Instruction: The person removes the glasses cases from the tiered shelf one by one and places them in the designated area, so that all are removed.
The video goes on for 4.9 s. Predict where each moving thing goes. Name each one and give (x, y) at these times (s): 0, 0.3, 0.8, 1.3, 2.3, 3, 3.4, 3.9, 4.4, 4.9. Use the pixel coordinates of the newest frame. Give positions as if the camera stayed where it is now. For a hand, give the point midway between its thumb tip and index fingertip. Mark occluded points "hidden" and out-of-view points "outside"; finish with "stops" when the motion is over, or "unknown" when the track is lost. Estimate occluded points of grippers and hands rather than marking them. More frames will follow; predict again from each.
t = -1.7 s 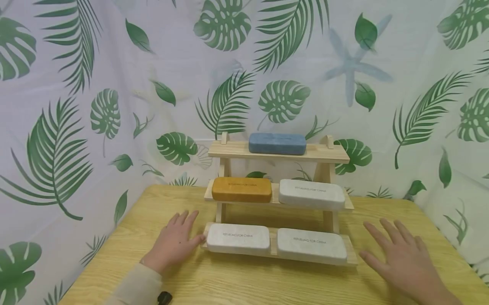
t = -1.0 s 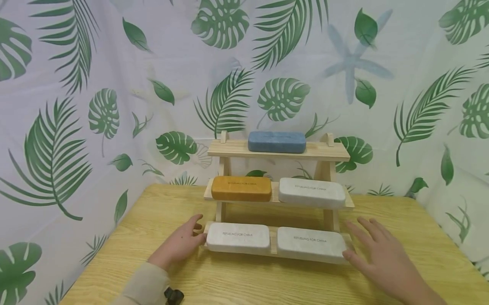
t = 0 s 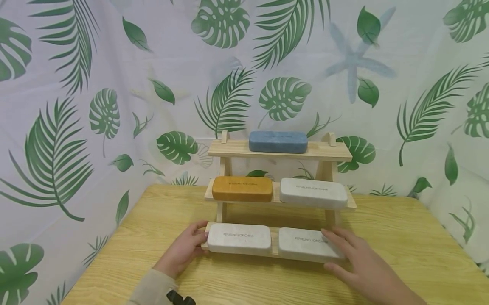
white glasses case: (313, 244) (313, 244) (313, 244) (312, 245) (314, 252) (334, 239) (351, 234) (372, 232) (384, 223) (384, 219)
right hand: (322, 238) (317, 237) (310, 237) (311, 237) (314, 243) (335, 233) (352, 228) (372, 225) (382, 216) (384, 213)

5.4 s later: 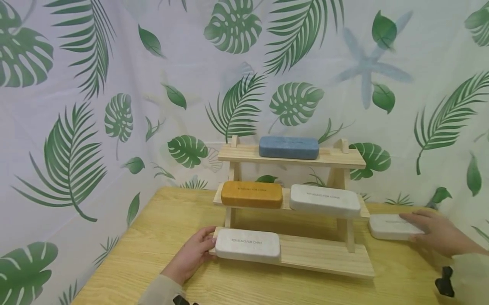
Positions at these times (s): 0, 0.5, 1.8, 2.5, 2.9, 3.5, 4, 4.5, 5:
right hand: (400, 221) (395, 224) (388, 225) (351, 243) (319, 251) (282, 247) (262, 241) (254, 234) (250, 242)

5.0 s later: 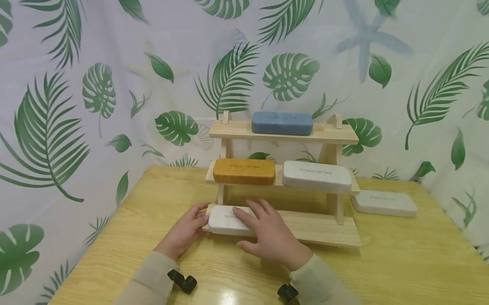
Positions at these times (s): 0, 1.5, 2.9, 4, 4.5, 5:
white glasses case: (240, 220) (262, 237) (335, 231) (391, 222) (393, 224) (389, 216)
right hand: (244, 220) (264, 229) (330, 225) (381, 217) (382, 218) (377, 211)

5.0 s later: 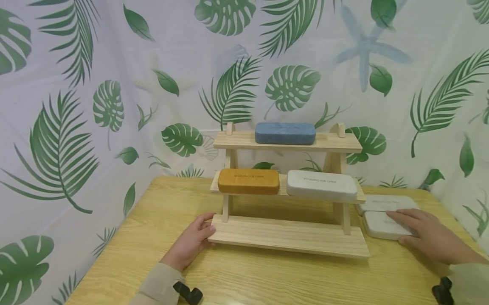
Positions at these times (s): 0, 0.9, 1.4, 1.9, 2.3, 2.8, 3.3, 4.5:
white glasses case: (396, 225) (389, 218) (414, 225) stops
right hand: (386, 220) (379, 212) (375, 203) (372, 194) (363, 189) (347, 188) (331, 188) (315, 191)

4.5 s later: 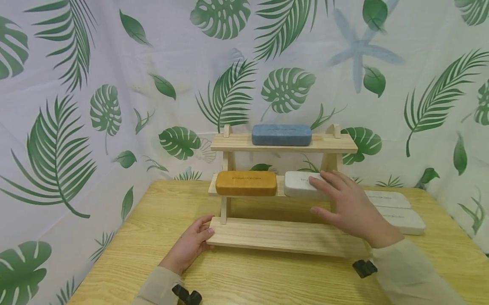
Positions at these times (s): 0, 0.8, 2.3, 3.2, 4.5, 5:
white glasses case: (317, 186) (318, 185) (338, 204) (347, 211) (370, 226) (376, 228)
right hand: (312, 191) (312, 188) (329, 203) (338, 209) (360, 222) (365, 224)

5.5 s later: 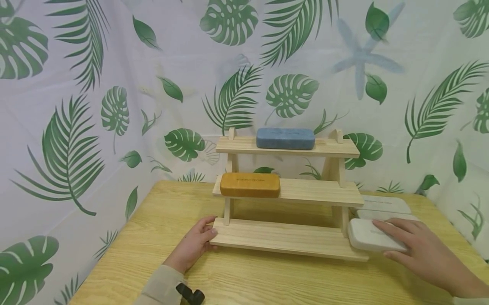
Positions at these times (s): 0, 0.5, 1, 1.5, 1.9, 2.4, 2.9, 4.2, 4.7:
white glasses case: (384, 236) (396, 239) (401, 243) (397, 242) (397, 242) (397, 242) (397, 243) stops
right hand: (372, 231) (385, 234) (388, 238) (386, 238) (386, 238) (386, 239) (386, 238) (373, 223) (362, 221)

